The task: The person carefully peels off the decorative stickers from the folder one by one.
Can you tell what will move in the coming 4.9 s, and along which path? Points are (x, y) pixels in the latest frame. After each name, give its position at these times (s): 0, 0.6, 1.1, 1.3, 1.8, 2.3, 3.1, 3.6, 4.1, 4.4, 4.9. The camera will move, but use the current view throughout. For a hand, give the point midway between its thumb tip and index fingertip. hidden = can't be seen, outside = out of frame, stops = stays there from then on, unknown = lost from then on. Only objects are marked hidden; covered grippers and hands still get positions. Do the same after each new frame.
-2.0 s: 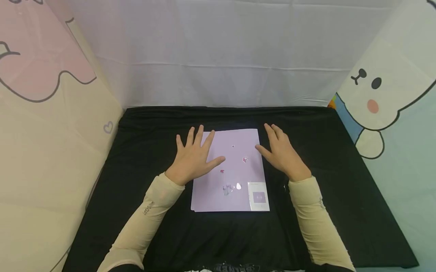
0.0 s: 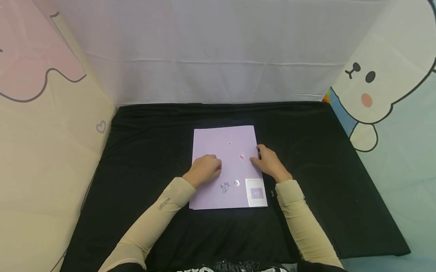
left hand: (219, 170) (219, 170) (219, 171) (219, 169) (208, 165) (178, 164) (175, 164) (198, 155) (225, 152) (235, 153) (243, 154)

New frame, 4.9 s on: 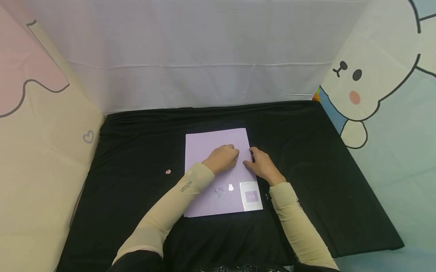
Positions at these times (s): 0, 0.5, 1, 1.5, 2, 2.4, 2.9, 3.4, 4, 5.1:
pink and white character sticker: hidden hidden hidden (213, 158) (177, 161) (167, 159) stops
left hand: (235, 158) (235, 156) (232, 157) (209, 157) (174, 160) (155, 163) (153, 163) (167, 155) (203, 148) (220, 148)

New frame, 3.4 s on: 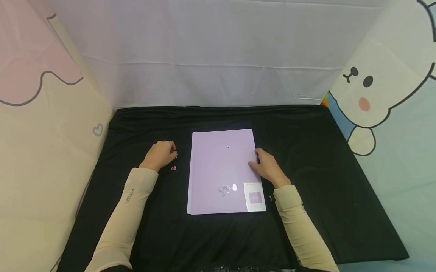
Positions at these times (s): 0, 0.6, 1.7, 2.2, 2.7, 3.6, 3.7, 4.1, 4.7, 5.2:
left hand: (174, 151) (210, 146) (227, 148) (227, 148) (221, 147) (169, 148) (167, 148) (163, 150) (174, 150) (199, 157)

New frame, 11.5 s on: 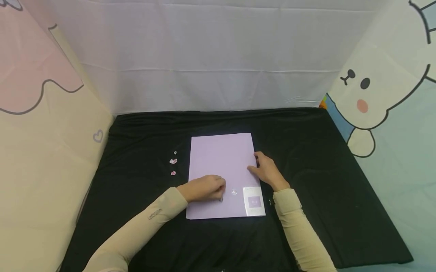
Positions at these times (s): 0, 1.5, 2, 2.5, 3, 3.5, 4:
large purple character sticker: (221, 197) (165, 186) stops
left hand: (221, 191) (158, 182) (153, 182) (168, 178) (197, 174) (219, 178) (236, 190)

